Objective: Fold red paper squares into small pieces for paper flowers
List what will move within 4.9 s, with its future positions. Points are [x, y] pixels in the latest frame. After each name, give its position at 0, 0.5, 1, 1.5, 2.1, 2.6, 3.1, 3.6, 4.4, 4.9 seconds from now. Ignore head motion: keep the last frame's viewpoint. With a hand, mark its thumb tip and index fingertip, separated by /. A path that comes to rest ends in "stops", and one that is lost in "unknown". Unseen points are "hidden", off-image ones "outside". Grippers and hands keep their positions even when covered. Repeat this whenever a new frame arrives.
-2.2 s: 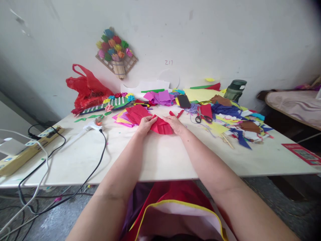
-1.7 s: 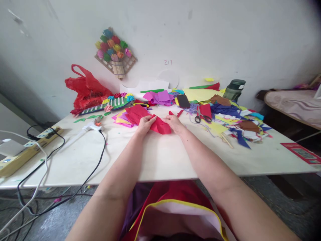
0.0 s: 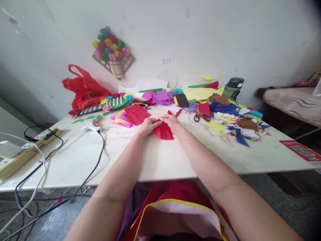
red paper square: [164, 131] [162, 128] [161, 126] [158, 121] [154, 115] [157, 118] [158, 119] stops
left hand: [163, 123]/[157, 127] [160, 120]/[158, 123] [158, 118]/[157, 122] [153, 114]/[150, 119] [145, 112]/[145, 116] [151, 116]/[149, 118] [154, 117]/[153, 119] [157, 118]/[155, 120] [155, 119]/[154, 119] [152, 119]/[152, 117]

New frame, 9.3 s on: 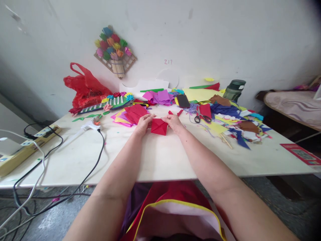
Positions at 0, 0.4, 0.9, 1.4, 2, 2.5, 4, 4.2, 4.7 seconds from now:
right hand: [161, 118]/[164, 121] [166, 112]/[165, 119] [162, 118]/[165, 121] [164, 115]/[166, 121] [162, 117]/[167, 122] [162, 117]/[166, 122] [160, 120]/[165, 122] [161, 121]/[163, 121] [162, 121]/[163, 114]

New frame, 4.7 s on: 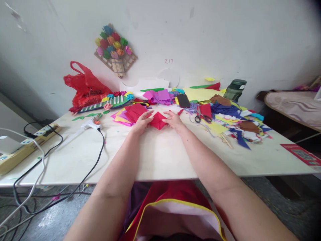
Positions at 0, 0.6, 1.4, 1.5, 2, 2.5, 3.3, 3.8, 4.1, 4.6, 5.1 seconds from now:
left hand: [154, 118]/[154, 112] [156, 123]/[157, 120] [157, 122]/[157, 120] [157, 122]/[157, 120] [157, 122]/[157, 119] [157, 122]/[157, 119] [159, 120]/[151, 107] [160, 120]/[159, 113] [160, 121]/[159, 115] [156, 115]/[157, 117] [153, 114]/[153, 120]
right hand: [163, 120]/[163, 113] [163, 121]/[162, 115] [161, 121]/[160, 114] [162, 118]/[160, 113] [162, 117]/[165, 121] [162, 117]/[165, 121] [159, 119]/[160, 119] [160, 120]/[162, 121] [161, 120]/[162, 121] [159, 121]/[161, 122] [159, 123]/[163, 124]

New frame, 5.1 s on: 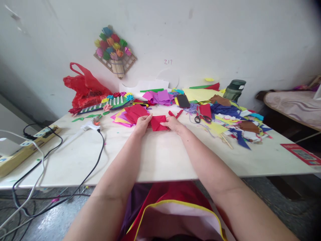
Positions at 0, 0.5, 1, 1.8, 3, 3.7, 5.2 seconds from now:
red paper square: [159, 123] [158, 124] [159, 124] [162, 121] [160, 129] [157, 119] [154, 116]
left hand: [153, 115]/[153, 120] [154, 114]/[152, 121] [157, 118]/[156, 121] [157, 128]/[161, 122] [159, 129]/[159, 125] [157, 120]/[156, 117] [155, 120]/[154, 118]

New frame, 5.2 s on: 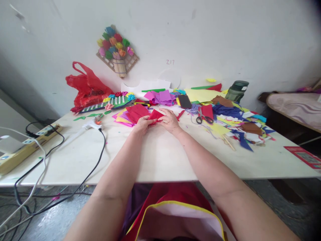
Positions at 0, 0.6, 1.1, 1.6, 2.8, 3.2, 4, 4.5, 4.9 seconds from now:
right hand: [159, 121]/[157, 121] [159, 120]/[161, 122] [159, 121]/[162, 123] [170, 116]/[167, 114] [160, 120]/[163, 121] stops

